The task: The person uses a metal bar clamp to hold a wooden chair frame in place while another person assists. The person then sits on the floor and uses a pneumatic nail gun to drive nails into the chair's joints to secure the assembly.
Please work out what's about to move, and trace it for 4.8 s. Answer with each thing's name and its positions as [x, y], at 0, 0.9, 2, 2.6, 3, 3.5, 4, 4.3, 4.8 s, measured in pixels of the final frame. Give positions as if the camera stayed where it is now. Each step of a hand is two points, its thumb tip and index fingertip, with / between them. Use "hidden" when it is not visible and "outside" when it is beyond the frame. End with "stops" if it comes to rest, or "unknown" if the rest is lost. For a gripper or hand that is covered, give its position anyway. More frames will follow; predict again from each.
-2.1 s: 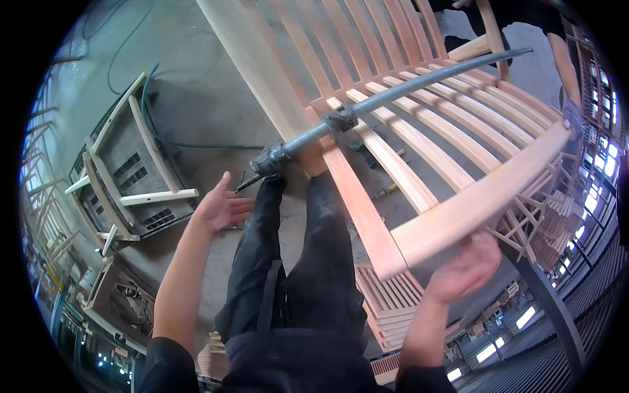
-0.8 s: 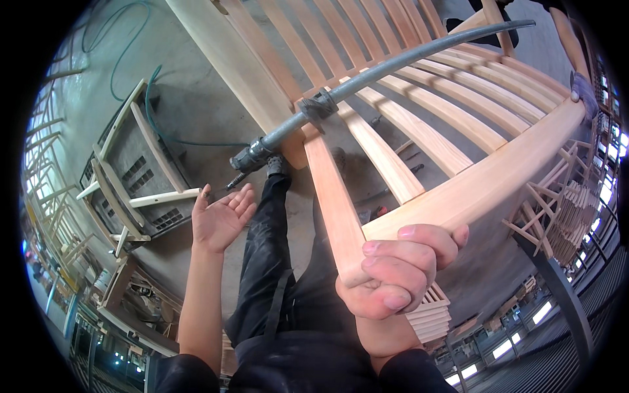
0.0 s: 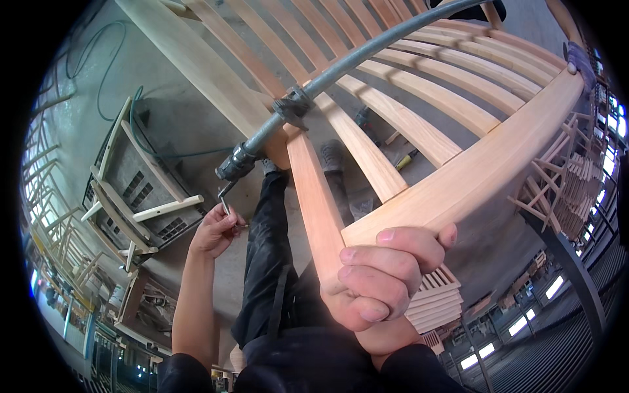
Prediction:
slatted wooden chair frame: [378, 69] [369, 70] [348, 59] [318, 79] [314, 84] [354, 63] [377, 48] [373, 45] [373, 40]
left hand: [234, 217]/[232, 216] [194, 168]/[217, 172] [216, 164]/[216, 174] [179, 169]/[195, 182] [183, 159]/[202, 175] [156, 34]/[179, 39] [183, 18]/[172, 33] [180, 19]/[169, 34] [191, 27]/[182, 41]
right hand: [379, 302]/[356, 281] [361, 299]/[347, 283] [375, 317]/[355, 294] [386, 310]/[360, 281] [385, 312]/[361, 276] [432, 245]/[423, 266] [368, 262]/[375, 272] [371, 341]/[346, 315] [395, 330]/[361, 323]

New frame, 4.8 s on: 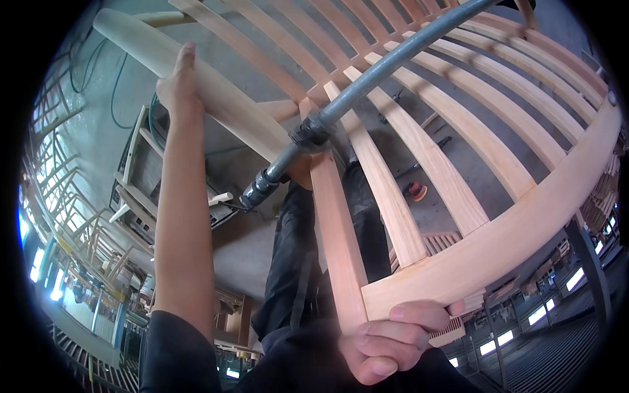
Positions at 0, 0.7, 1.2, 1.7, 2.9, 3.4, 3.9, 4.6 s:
metal bar clamp: [381, 70] [379, 76] [369, 71] [364, 70] [370, 71] [370, 71] [370, 71] [396, 57]
slatted wooden chair frame: [403, 61] [399, 63] [391, 60] [385, 68] [384, 71] [384, 59] [387, 57] [399, 71]
left hand: [191, 43]/[187, 55] [264, 191]/[265, 207] [240, 181]/[256, 193] [252, 230]/[261, 208] [153, 103]/[176, 92] [143, 48]/[162, 28] [152, 44]/[172, 32] [247, 177]/[261, 187]
right hand: [401, 363]/[377, 350] [381, 359]/[367, 347] [381, 368]/[364, 346] [360, 369]/[363, 350] [361, 355]/[366, 334] [383, 356]/[369, 344] [389, 363]/[373, 343] [416, 347]/[399, 326]

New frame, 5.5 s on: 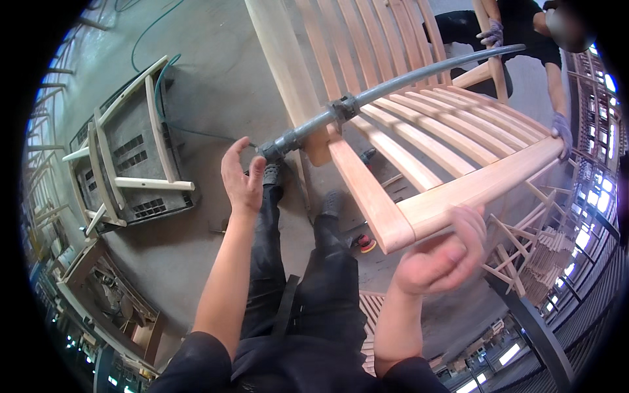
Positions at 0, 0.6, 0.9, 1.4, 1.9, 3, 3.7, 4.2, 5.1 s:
metal bar clamp: [393, 85] [419, 78] [419, 86] [430, 99] [406, 111] [411, 100] [414, 101] [418, 101] [401, 102]
slatted wooden chair frame: [413, 103] [397, 101] stops
left hand: [259, 155]/[242, 141] [245, 172]/[254, 173] [239, 174]/[247, 172] [230, 184]/[230, 171] [240, 158]/[237, 154] [232, 162]/[223, 159] [295, 154]/[271, 150] [280, 154]/[261, 161] [263, 140]/[256, 152]
right hand: [463, 243]/[457, 222] [406, 104]/[410, 72] [388, 111]/[404, 94] [397, 115]/[409, 104] [406, 113]/[410, 103] [404, 113]/[416, 97] [336, 108]/[348, 109] [352, 103]/[369, 99] [417, 75]/[429, 78]

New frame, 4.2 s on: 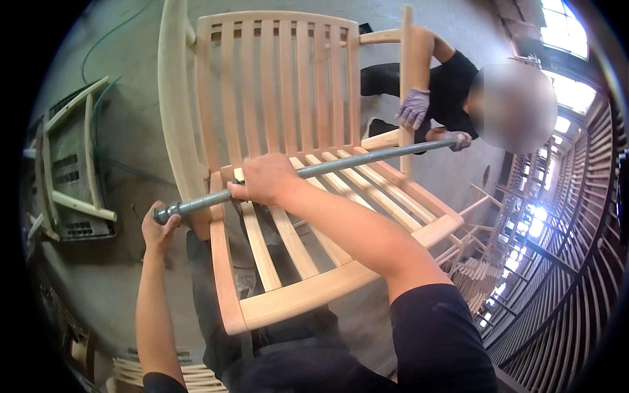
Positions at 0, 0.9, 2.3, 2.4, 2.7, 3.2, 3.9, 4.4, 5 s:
metal bar clamp: [314, 170] [297, 166] [315, 178] [314, 178] [315, 178] [289, 184] [290, 182] [277, 182] [273, 185]
left hand: [181, 215]/[167, 215] [166, 204]/[163, 209] [142, 203]/[144, 205] [142, 203]/[144, 205] [141, 204]/[142, 204] [154, 198]/[151, 205] [172, 199]/[163, 193] [110, 185]/[133, 180] [125, 209]/[128, 200]
right hand: [235, 187]/[256, 178] [306, 157]/[322, 156] [440, 157]/[436, 156] [440, 157]/[436, 156] [438, 155]/[434, 153] [428, 160]/[426, 160] [433, 161]/[437, 164] [372, 268]/[365, 254] [240, 210]/[232, 189]

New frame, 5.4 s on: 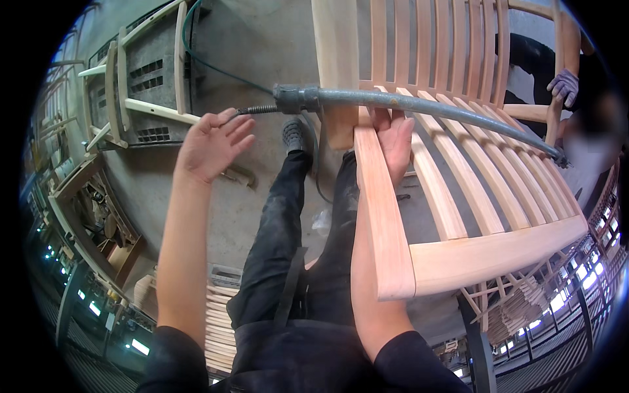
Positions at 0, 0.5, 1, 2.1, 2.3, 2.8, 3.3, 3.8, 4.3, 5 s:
metal bar clamp: [432, 108] [432, 122] [430, 119] [428, 118] [435, 122] [437, 122] [454, 117] [444, 115] [434, 119] [437, 120]
left hand: [218, 111]/[240, 112] [257, 107]/[258, 114] [225, 113]/[240, 110] [243, 123]/[256, 138] [246, 116]/[253, 122] [252, 117]/[244, 124] [212, 80]/[214, 92] [222, 152]/[229, 152] [249, 137]/[246, 150] [249, 93]/[245, 106]
right hand: [419, 124]/[395, 94] [410, 124]/[387, 98] [406, 117]/[388, 96] [402, 116]/[382, 96] [398, 117]/[379, 100] [378, 116]/[365, 101] [360, 107]/[352, 95] [368, 109]/[358, 95] [381, 114]/[370, 102] [384, 120]/[367, 108]

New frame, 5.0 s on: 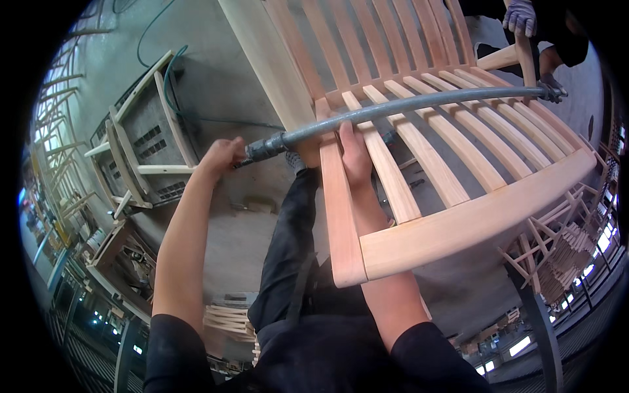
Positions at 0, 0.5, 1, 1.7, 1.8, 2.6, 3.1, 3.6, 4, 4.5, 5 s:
metal bar clamp: [408, 104] [405, 100] [405, 100] [408, 111] [401, 112] [428, 96] [421, 95] [413, 97] [412, 100] [414, 101] [433, 99]
slatted wooden chair frame: [408, 90] [403, 80] [400, 75] [416, 75] [429, 66] [480, 93] [477, 90] [474, 87] [471, 86] [468, 80] [472, 85]
left hand: [240, 136]/[241, 147] outside/[262, 8] [258, 5]/[261, 12] [264, 159]/[256, 172] [260, 159]/[255, 166] [204, 158]/[216, 161] [239, 198]/[241, 198] [241, 171]/[247, 174] [242, 160]/[240, 166] [239, 139]/[229, 147] [200, 154]/[215, 160]
right hand: [346, 127]/[330, 121] [403, 312]/[392, 291] [392, 312]/[374, 292] [387, 288]/[375, 275] [381, 284]/[372, 270] [355, 273]/[349, 264] [347, 266]/[348, 261] [349, 271]/[349, 261] [346, 275]/[340, 265] [347, 278]/[342, 266] [344, 269]/[344, 263]

